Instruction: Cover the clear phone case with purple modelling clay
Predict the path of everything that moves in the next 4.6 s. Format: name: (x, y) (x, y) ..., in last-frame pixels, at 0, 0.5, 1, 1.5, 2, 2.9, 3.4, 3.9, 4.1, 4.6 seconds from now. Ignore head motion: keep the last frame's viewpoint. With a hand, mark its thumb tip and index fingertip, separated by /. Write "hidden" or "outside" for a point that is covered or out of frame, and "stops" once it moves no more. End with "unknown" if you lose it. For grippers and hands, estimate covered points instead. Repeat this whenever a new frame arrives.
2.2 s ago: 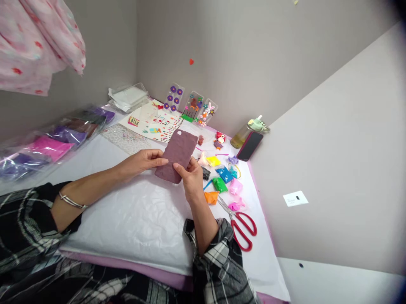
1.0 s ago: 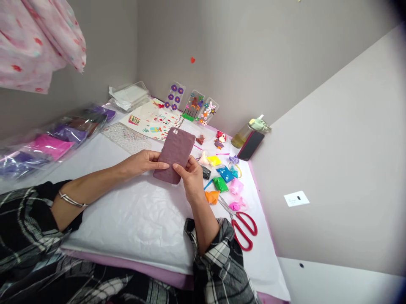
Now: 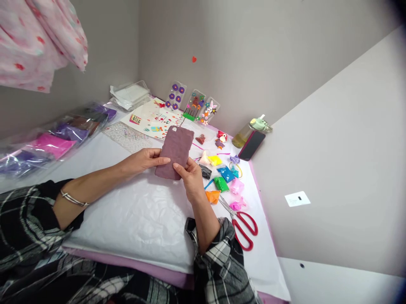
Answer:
phone case covered in purple clay: (174, 153) (175, 148) (172, 139) (182, 146) (183, 148) (176, 152) (175, 155) (172, 158) (165, 159) (162, 165)
left hand: (172, 159)/(174, 160) (172, 164)/(173, 164) (169, 168)/(167, 169) (170, 166)/(168, 166) (171, 164)/(166, 166) (172, 164)/(175, 162) (171, 164)/(175, 163) (172, 162)/(175, 161) (169, 155)/(171, 154) (168, 156)/(170, 154)
right hand: (172, 163)/(173, 156) (175, 160)/(170, 162) (173, 161)/(170, 167) (172, 163)/(170, 162) (171, 165)/(170, 161) (171, 164)/(169, 161) (175, 162)/(173, 158) (175, 161)/(171, 161) (172, 161)/(168, 166) (171, 163)/(169, 167)

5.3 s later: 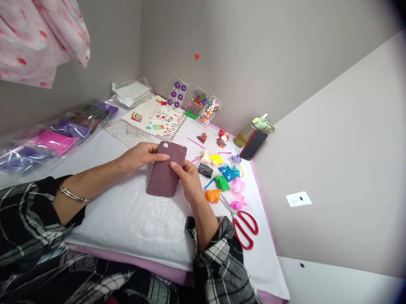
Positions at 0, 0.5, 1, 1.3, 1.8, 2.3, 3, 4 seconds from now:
phone case covered in purple clay: (166, 169) (167, 169) (163, 172) (162, 172) (164, 170) (170, 163) (167, 135) (166, 144)
left hand: (171, 157)/(173, 155) (172, 157)/(173, 156) (172, 157)/(173, 157) (171, 155)/(172, 155) (171, 151)/(171, 154) (173, 158)/(173, 158) (169, 150)/(168, 147) (171, 154)/(171, 152)
right hand: (171, 162)/(169, 159) (172, 162)/(169, 160) (167, 164)/(164, 163) (167, 165)/(164, 163) (169, 163)/(167, 162) (175, 160)/(171, 160) (173, 161)/(174, 156) (183, 161)/(183, 154)

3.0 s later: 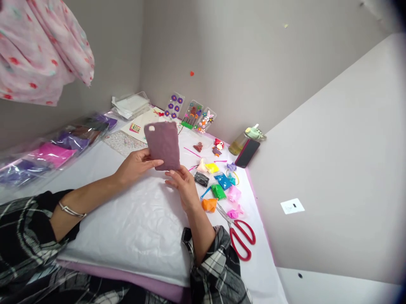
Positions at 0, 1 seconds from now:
right hand: (170, 171)/(170, 166) (180, 170)/(180, 164)

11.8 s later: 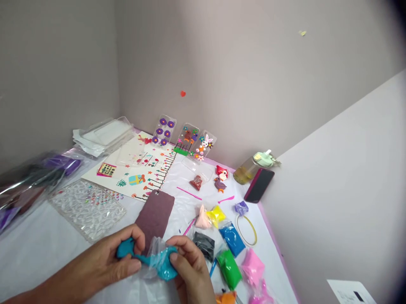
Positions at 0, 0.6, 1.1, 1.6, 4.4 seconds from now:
small bag of turquoise clay: (162, 261) (162, 262) (162, 260) (162, 260) outside
small piece of turquoise clay: hidden hidden (122, 242) (122, 251) (138, 235)
right hand: (170, 254)/(165, 246) (170, 256)/(166, 246) (169, 257)/(168, 246) (168, 254)/(171, 250) (136, 271)/(147, 232)

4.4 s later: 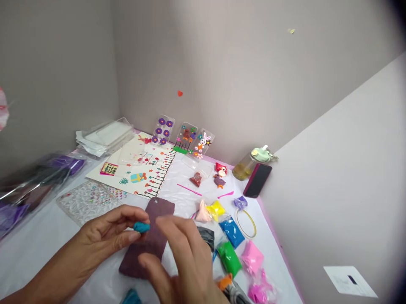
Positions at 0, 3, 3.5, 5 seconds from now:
small bag of turquoise clay: (131, 297) (131, 297) (131, 297) (142, 277)
small piece of turquoise clay: (141, 227) (173, 244) (171, 223) (141, 218)
left hand: (142, 233)/(144, 223) (173, 253)/(197, 243) (163, 250)/(159, 250) (142, 215)/(146, 214)
right hand: (141, 255)/(150, 221) (169, 234)/(169, 199) (166, 222)/(162, 220) (134, 265)/(139, 277)

